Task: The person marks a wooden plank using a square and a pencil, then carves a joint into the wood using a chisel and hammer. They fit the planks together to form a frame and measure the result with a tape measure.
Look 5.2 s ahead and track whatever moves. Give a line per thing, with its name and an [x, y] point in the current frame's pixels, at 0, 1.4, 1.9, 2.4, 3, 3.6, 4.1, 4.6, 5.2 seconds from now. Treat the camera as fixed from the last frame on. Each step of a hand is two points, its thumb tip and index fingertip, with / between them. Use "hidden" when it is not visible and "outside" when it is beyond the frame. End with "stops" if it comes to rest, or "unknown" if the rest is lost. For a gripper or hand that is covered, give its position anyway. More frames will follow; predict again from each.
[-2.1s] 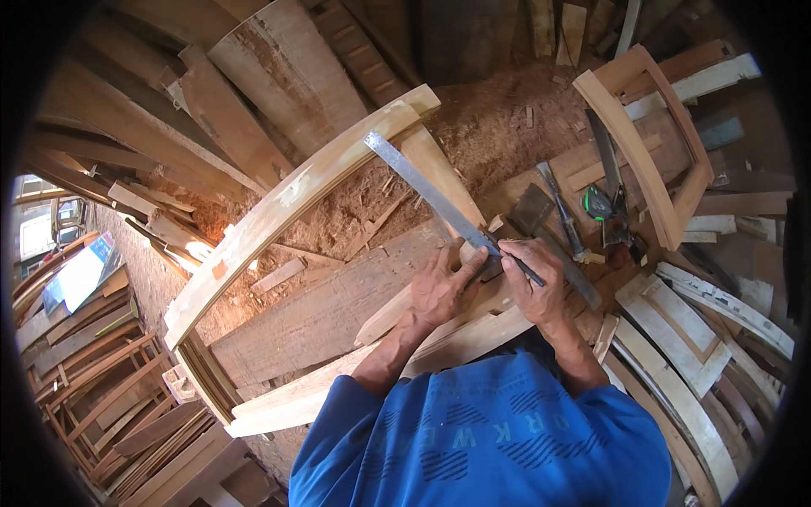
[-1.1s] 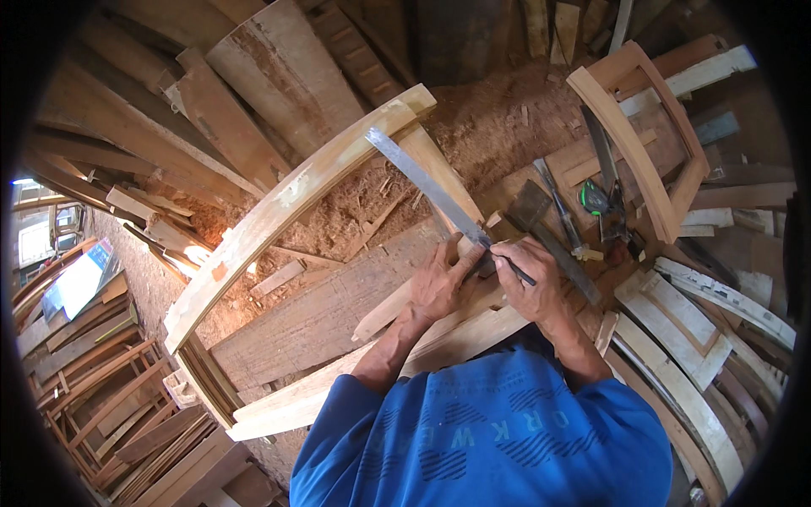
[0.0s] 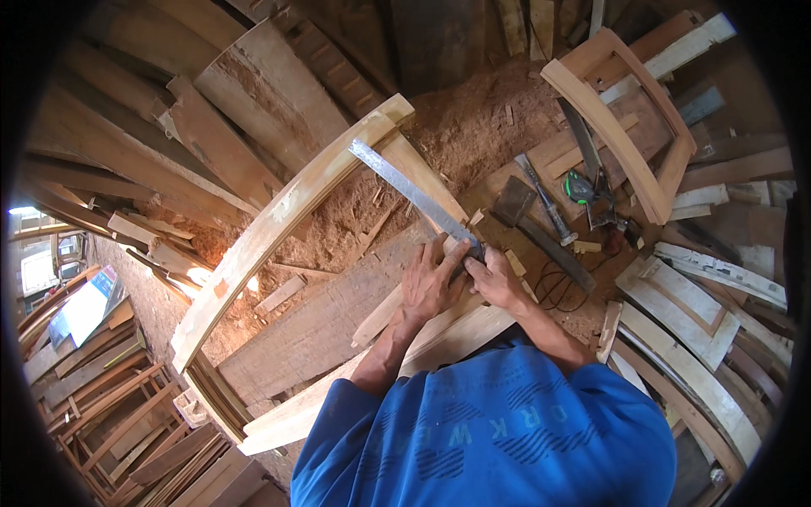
dark pencil: [484, 251] [474, 253] [479, 254] [483, 254] [521, 240] [497, 238] [479, 240] [478, 238] [494, 247]
right hand: [468, 259]/[469, 259] [456, 259]/[453, 254] [461, 258]/[457, 254] [464, 254]/[462, 253] [508, 235]/[503, 218] [492, 239]/[490, 225] [468, 239]/[464, 223] [470, 237]/[466, 224] [485, 243]/[483, 238]

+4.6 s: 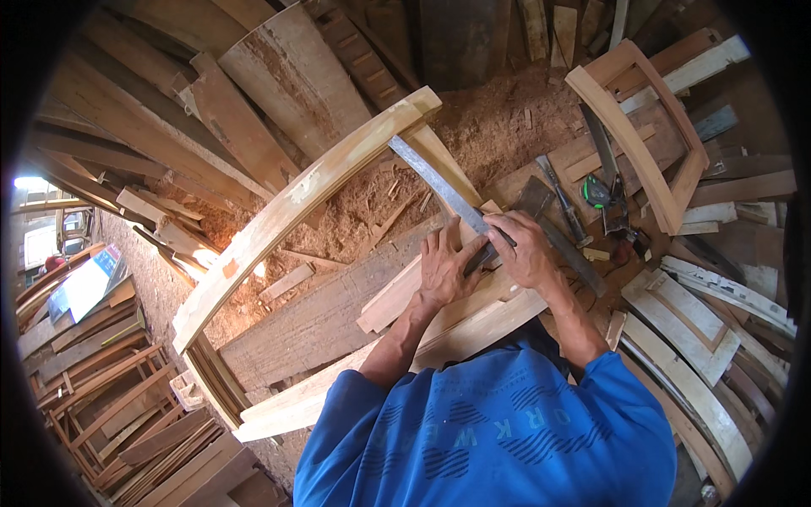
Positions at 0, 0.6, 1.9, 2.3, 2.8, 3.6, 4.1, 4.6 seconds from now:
steel try square: [446, 191] [451, 196] [587, 145] [574, 170] [566, 162] stops
dark pencil: [501, 232] [516, 242] hidden hidden hidden hidden hidden hidden
short wooden plank with tenon ends: [409, 280] [412, 280] [432, 258] [399, 272] [349, 295] [343, 300] stops
chisel: [563, 199] [563, 199] [563, 199] [563, 199] [563, 199] [563, 199] [563, 199] [599, 171]
left hand: [477, 271]/[487, 234] [479, 271]/[486, 236] [454, 275]/[434, 232] [424, 282]/[406, 238] [363, 303]/[352, 271] [397, 270]/[374, 236] [543, 246]/[562, 221] [560, 207]/[570, 197]
right hand: [493, 231]/[490, 217] [507, 238]/[505, 233] [595, 198]/[595, 207] [594, 212]/[604, 209] [548, 204]/[552, 192] [575, 205]/[575, 194] [595, 188]/[601, 178] [582, 202]/[590, 196]

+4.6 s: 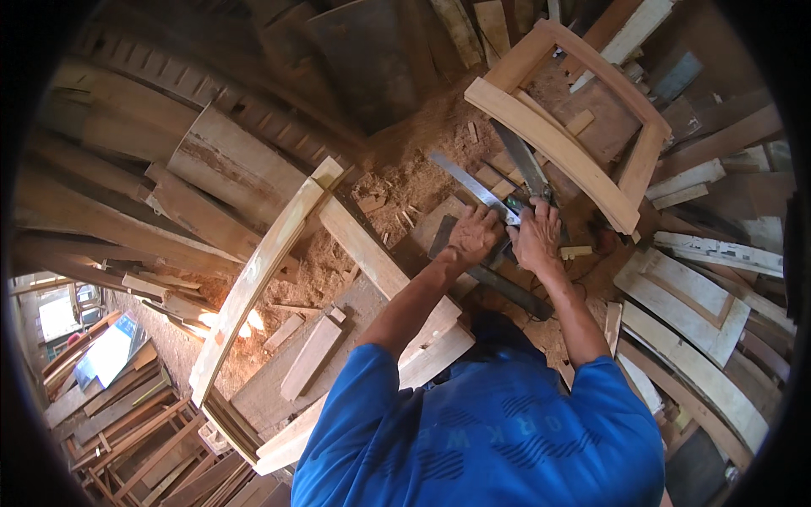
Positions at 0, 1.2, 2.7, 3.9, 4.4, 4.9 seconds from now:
steel try square: [482, 193] [449, 221] stops
chisel: [484, 215] [323, 349] [284, 333] [303, 334] stops
axe-like hammer: [484, 274] [473, 259] outside outside outside outside
left hand: [492, 236]/[503, 222] [340, 351]/[325, 327] [304, 309]/[294, 310] [328, 312]/[319, 314] stops
right hand: [514, 226]/[523, 217] [492, 271]/[499, 245] outside [335, 502]/[331, 503] outside outside

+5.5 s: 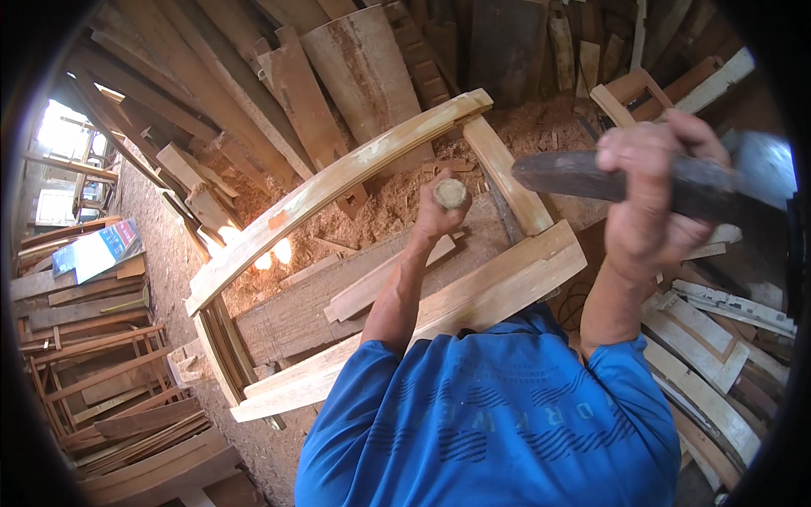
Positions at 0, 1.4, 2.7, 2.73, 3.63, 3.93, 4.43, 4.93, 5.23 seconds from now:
chisel: [450, 194] [442, 217] [433, 188] [433, 188] [449, 209] [443, 226] [437, 190] [441, 192] [446, 199]
axe-like hammer: [684, 186] [486, 206] [624, 211] [627, 210] [533, 182] [488, 217] [573, 202] [637, 199] [641, 191]
left hand: [469, 193]/[462, 191] [467, 209]/[465, 193] [456, 179]/[446, 183] [456, 180]/[446, 183] [469, 210]/[466, 199] [476, 214]/[470, 190] [462, 182]/[451, 184] [465, 184]/[455, 187] [468, 190]/[460, 193]
right hand: [648, 153]/[660, 117] [501, 222]/[496, 199] [560, 229]/[576, 208] [563, 226]/[580, 207] [510, 201]/[505, 177] [494, 245]/[492, 217] [541, 233]/[539, 203] [580, 212]/[591, 205] [573, 198]/[582, 183]

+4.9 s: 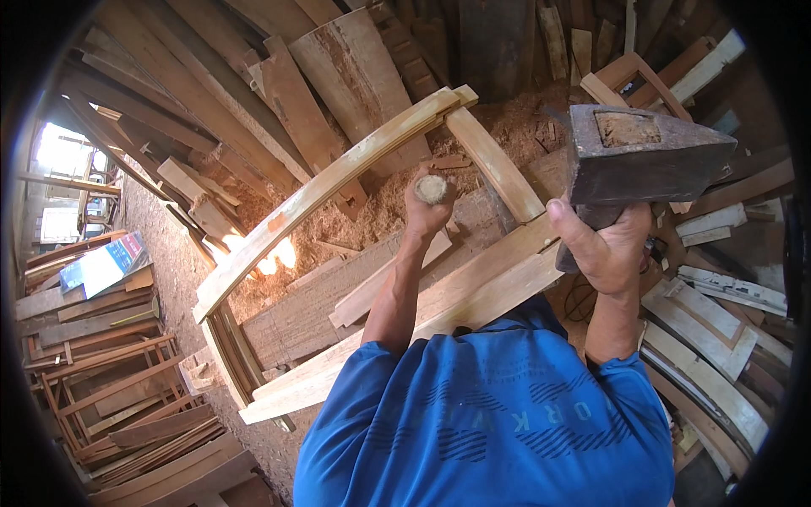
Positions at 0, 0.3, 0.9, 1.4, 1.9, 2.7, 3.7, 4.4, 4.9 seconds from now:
chisel: [431, 190] [437, 196] [447, 204] [433, 195] [432, 190] [443, 203] [425, 195] [430, 198] [433, 207]
axe-like hammer: [617, 184] [622, 175] [612, 143] [517, 202] [577, 190] [572, 152] [574, 188] [585, 180] [532, 166]
left hand: [454, 181]/[445, 183] [458, 186]/[450, 190] [468, 198]/[461, 198] [453, 184]/[445, 185] [456, 184]/[449, 183] [463, 199]/[457, 196] [448, 183]/[440, 189] [454, 189]/[446, 192] [456, 202]/[451, 202]
right hand: [557, 201]/[569, 194] [551, 188]/[558, 171] [523, 161]/[525, 146] [507, 231]/[504, 207] [545, 218]/[544, 191] [524, 180]/[525, 166] [537, 218]/[539, 196] [540, 206]/[545, 197] [502, 196]/[506, 168]

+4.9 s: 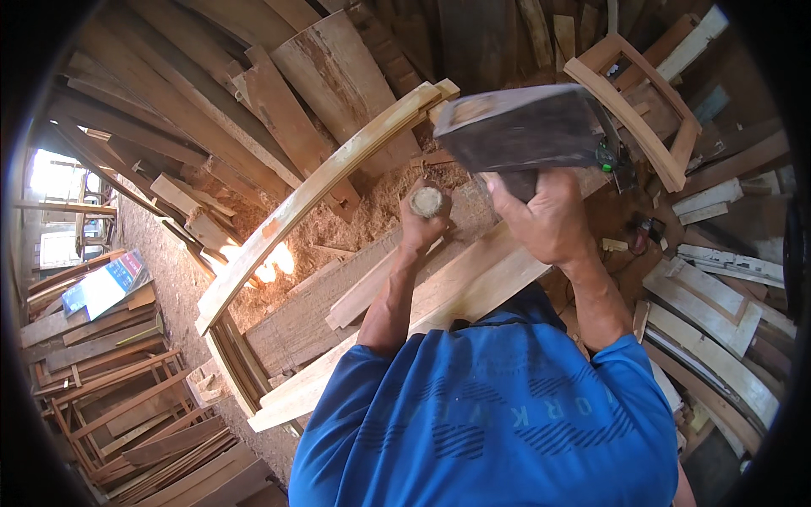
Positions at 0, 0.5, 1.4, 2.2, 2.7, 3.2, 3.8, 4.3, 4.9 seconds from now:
chisel: [426, 203] [435, 205] [435, 205] [407, 204] [421, 203] [421, 227] [420, 249] [411, 235] [402, 219]
axe-like hammer: [520, 155] [513, 171] [495, 201] [516, 180] [568, 170] [482, 201] [464, 239] [457, 236] [503, 237]
left hand: [449, 196]/[443, 196] [458, 196]/[451, 197] [461, 197]/[455, 195] [429, 191]/[422, 198] [443, 195]/[436, 200] [447, 228]/[445, 217] [442, 240]/[440, 229] [438, 225]/[433, 219] [416, 222]/[399, 196]
right hand: [491, 187]/[493, 158] [503, 204]/[503, 177] [508, 220]/[517, 211] [498, 216]/[499, 199] [531, 207]/[528, 177] [483, 223]/[476, 198] [480, 247]/[480, 232] [475, 250]/[474, 233] [485, 235]/[489, 233]

